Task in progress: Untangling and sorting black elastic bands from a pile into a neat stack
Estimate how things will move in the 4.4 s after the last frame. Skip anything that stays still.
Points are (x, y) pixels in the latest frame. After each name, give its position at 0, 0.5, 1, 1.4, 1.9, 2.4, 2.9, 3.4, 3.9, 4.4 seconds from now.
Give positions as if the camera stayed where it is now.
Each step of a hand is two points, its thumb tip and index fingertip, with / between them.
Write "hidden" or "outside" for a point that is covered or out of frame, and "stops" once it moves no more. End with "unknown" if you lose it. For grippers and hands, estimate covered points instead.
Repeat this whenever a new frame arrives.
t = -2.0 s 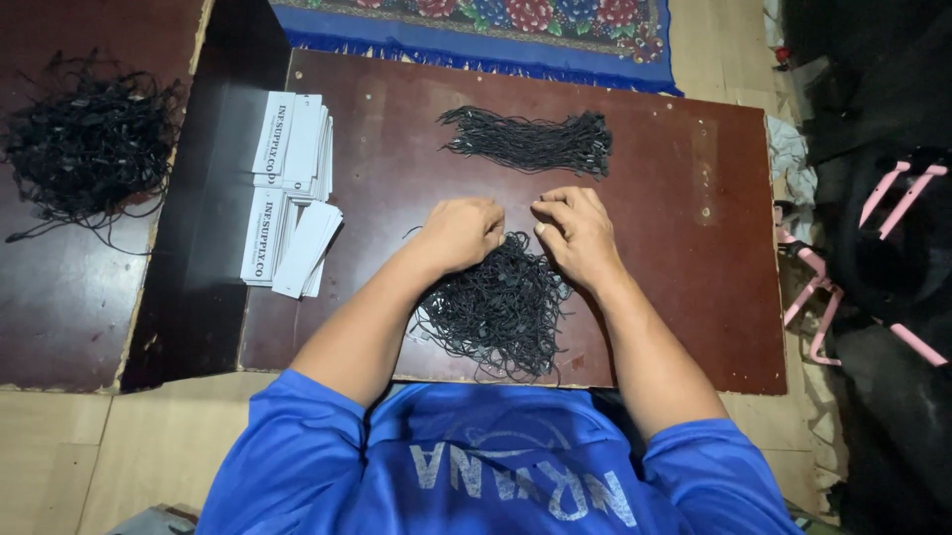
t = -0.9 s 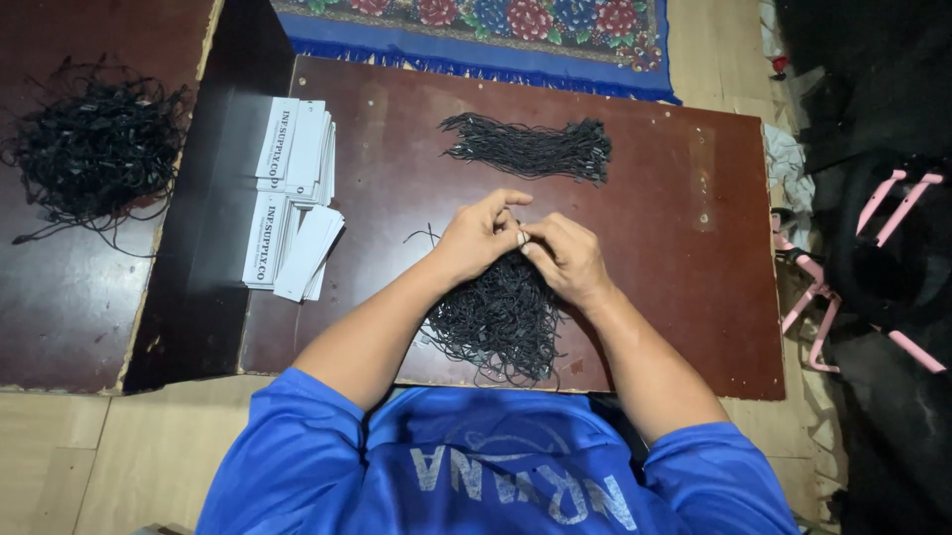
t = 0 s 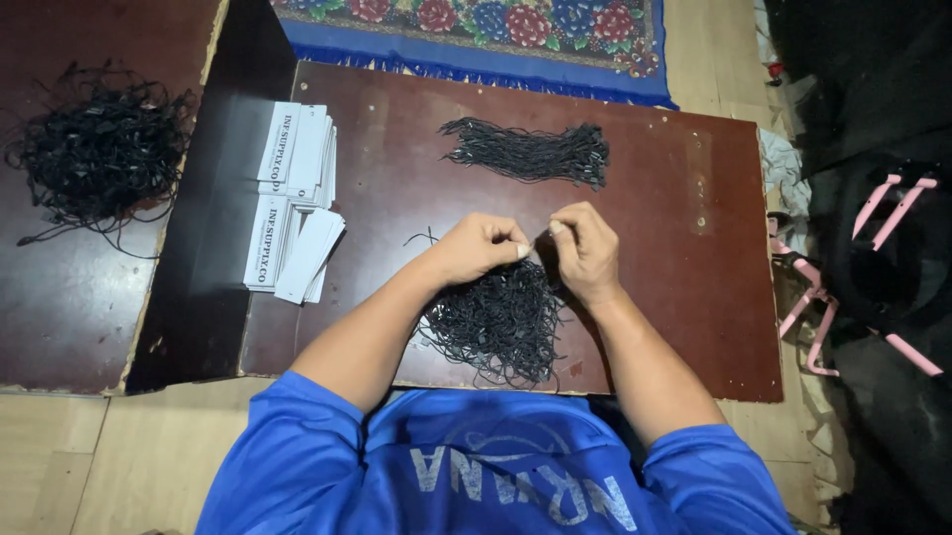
black elastic band: (537, 242) (534, 203) (524, 202) (526, 201) (523, 197) (527, 197) (528, 187) (524, 179) stops
left hand: (526, 252)/(532, 250) (494, 203)/(493, 204) (475, 195)/(461, 195) (476, 196)/(463, 197) (462, 185)/(459, 182) (470, 215)/(468, 214) (468, 197)/(474, 180) (489, 211)/(492, 195) (527, 244)/(543, 223) (505, 436)/(512, 435)
right hand: (557, 219)/(553, 220) (588, 201)/(580, 194) (577, 208)/(574, 200) (577, 206)/(580, 197) (584, 203)/(593, 197) (582, 215)/(579, 209) (582, 210)/(582, 195) (561, 219)/(559, 203) stops

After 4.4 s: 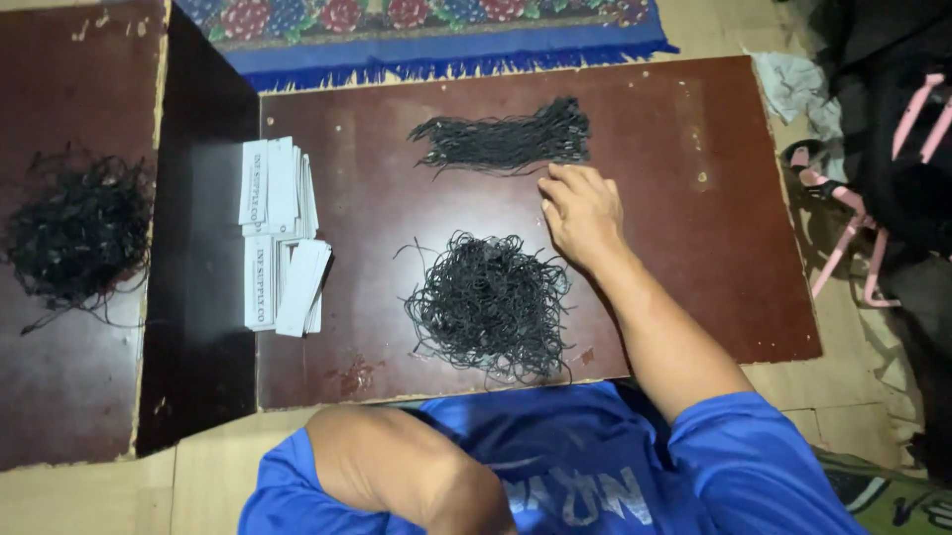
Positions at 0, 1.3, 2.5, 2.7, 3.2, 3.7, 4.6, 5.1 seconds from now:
black elastic band: hidden (509, 230) (521, 211) (518, 202) (507, 195) (507, 195) (509, 190) (511, 185)
left hand: (517, 444)/(526, 441) (492, 235)/(497, 229) (489, 230)/(492, 230) (474, 211)/(476, 216) (440, 199)/(437, 196) (446, 216)/(444, 218) (450, 224)/(443, 196) (464, 213)/(439, 167)
right hand: (546, 204)/(541, 186) (528, 225)/(526, 215) (564, 195)/(557, 188) (573, 189)/(566, 182) (576, 185)/(568, 180) (585, 203)/(575, 201) (589, 201)/(577, 192) (585, 197)/(577, 179)

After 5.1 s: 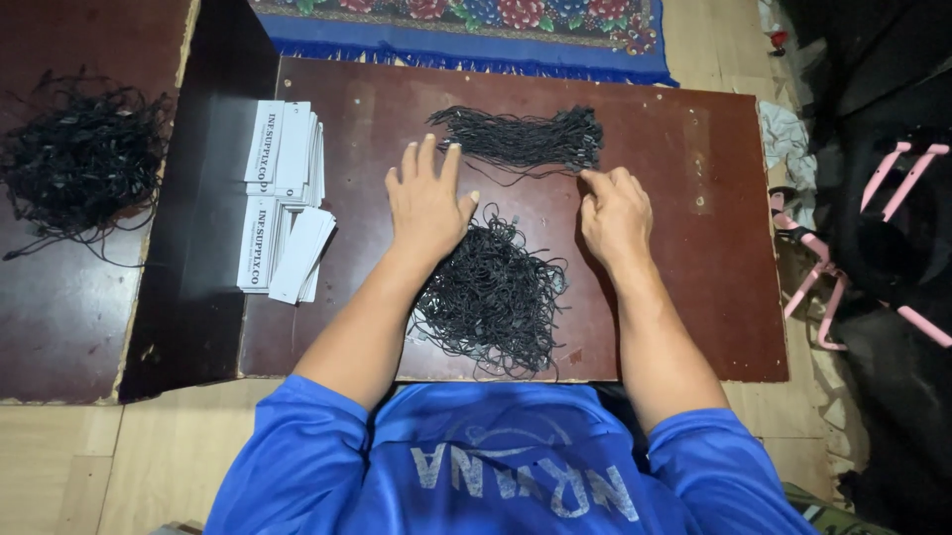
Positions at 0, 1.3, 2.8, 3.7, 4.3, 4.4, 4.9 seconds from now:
left hand: (473, 198)/(453, 149) (520, 230)/(512, 199) (504, 219)/(500, 188) (498, 219)/(500, 191) (525, 240)/(529, 210) (524, 244)/(529, 211) (516, 228)/(514, 227)
right hand: (589, 199)/(584, 181) (537, 218)/(529, 198) (532, 214)/(526, 199) (517, 231)/(531, 229) (524, 227)/(524, 223) (521, 224)/(519, 223) (532, 223)/(526, 219)

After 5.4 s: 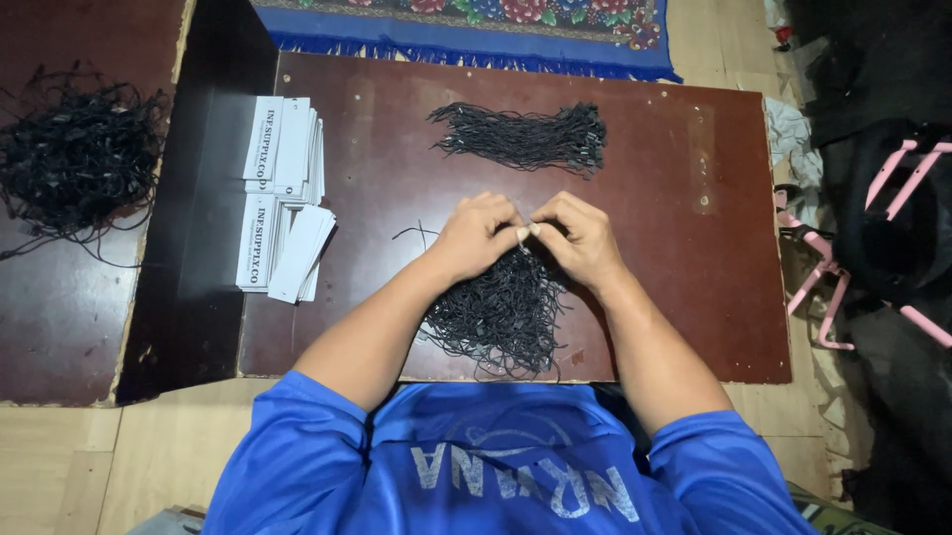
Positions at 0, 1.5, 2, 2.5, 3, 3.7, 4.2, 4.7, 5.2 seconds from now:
black elastic band: (528, 232) (521, 187) (517, 182) (521, 180) (522, 178) (523, 168) (522, 169) hidden hidden
left hand: (526, 234)/(521, 232) (460, 181)/(445, 182) (440, 170)/(440, 165) (462, 208)/(461, 199) (463, 208)/(457, 179) (479, 202)/(455, 161) (480, 199)/(456, 150) (506, 210)/(504, 175) (516, 235)/(518, 204)
right hand: (534, 222)/(531, 220) (583, 193)/(583, 186) (601, 184)/(594, 177) (593, 199)/(583, 197) (594, 197)/(585, 192) (589, 198)/(588, 182) (578, 197)/(576, 182) (550, 216)/(563, 214) (548, 217)/(559, 215)

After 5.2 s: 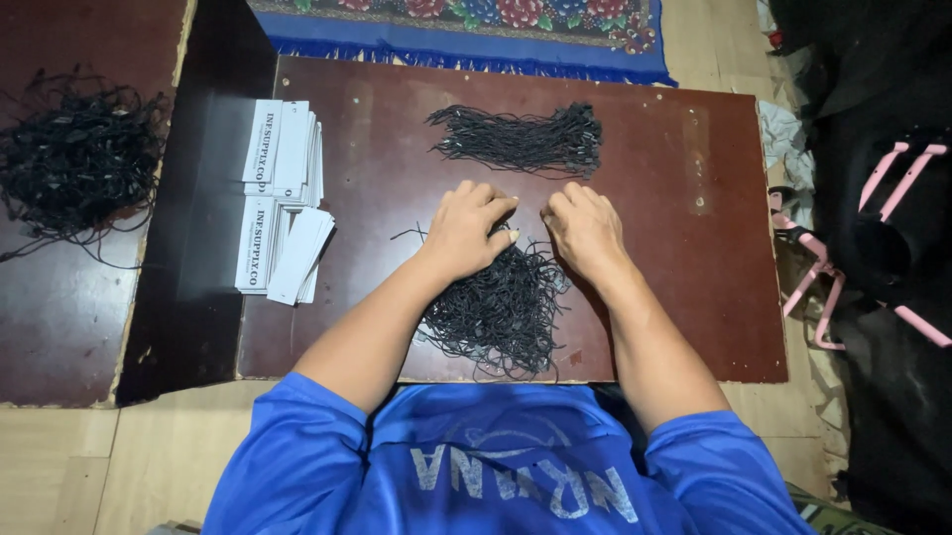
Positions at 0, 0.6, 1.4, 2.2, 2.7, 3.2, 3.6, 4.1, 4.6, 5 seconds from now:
black elastic band: hidden (545, 217) (543, 217) (522, 188) (520, 190) (520, 188) (518, 178) (519, 171) hidden hidden
left hand: (514, 237)/(516, 206) (514, 234)/(517, 206) (525, 237)/(531, 234) (458, 179)/(451, 179) (447, 182)/(442, 177) (459, 213)/(449, 185) (464, 201)/(446, 167) (472, 196)/(448, 159) (517, 223)/(506, 185) (513, 219)/(505, 185)
right hand: (546, 219)/(557, 217) (546, 216)/(557, 212) (567, 199)/(558, 191) (591, 192)/(587, 186) (603, 191)/(594, 184) (584, 211)/(576, 200) (583, 206)/(581, 187) (580, 203)/(584, 175) (538, 215)/(543, 187) (533, 214)/(540, 184)

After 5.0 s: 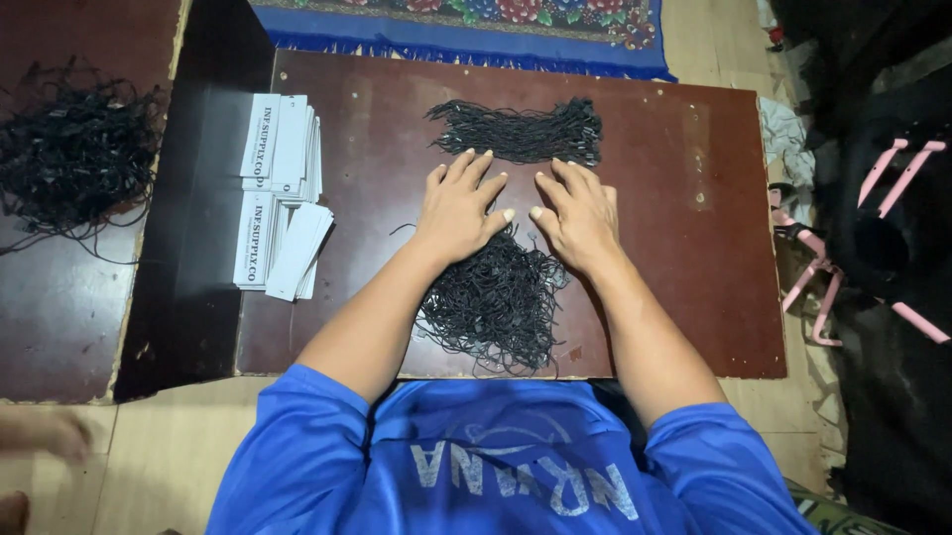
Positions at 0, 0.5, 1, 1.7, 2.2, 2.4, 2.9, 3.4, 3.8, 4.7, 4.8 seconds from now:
left hand: (513, 214)/(504, 180) (508, 211)/(501, 181) (508, 214)/(501, 184) (505, 216)/(501, 185) (510, 208)/(508, 179) (523, 236)/(528, 203) (522, 243)/(518, 237) (523, 240)/(518, 244) (512, 220)/(516, 225) (515, 232)/(516, 231) (515, 230)/(516, 231)
right hand: (533, 209)/(539, 179) (531, 227)/(530, 220) (528, 237)/(532, 226) (536, 214)/(537, 208) (535, 216)/(540, 212) (528, 221)/(531, 221) (520, 225)/(523, 227) (535, 214)/(539, 215) (546, 209)/(547, 193) (517, 231)/(516, 206) (518, 234)/(511, 222)

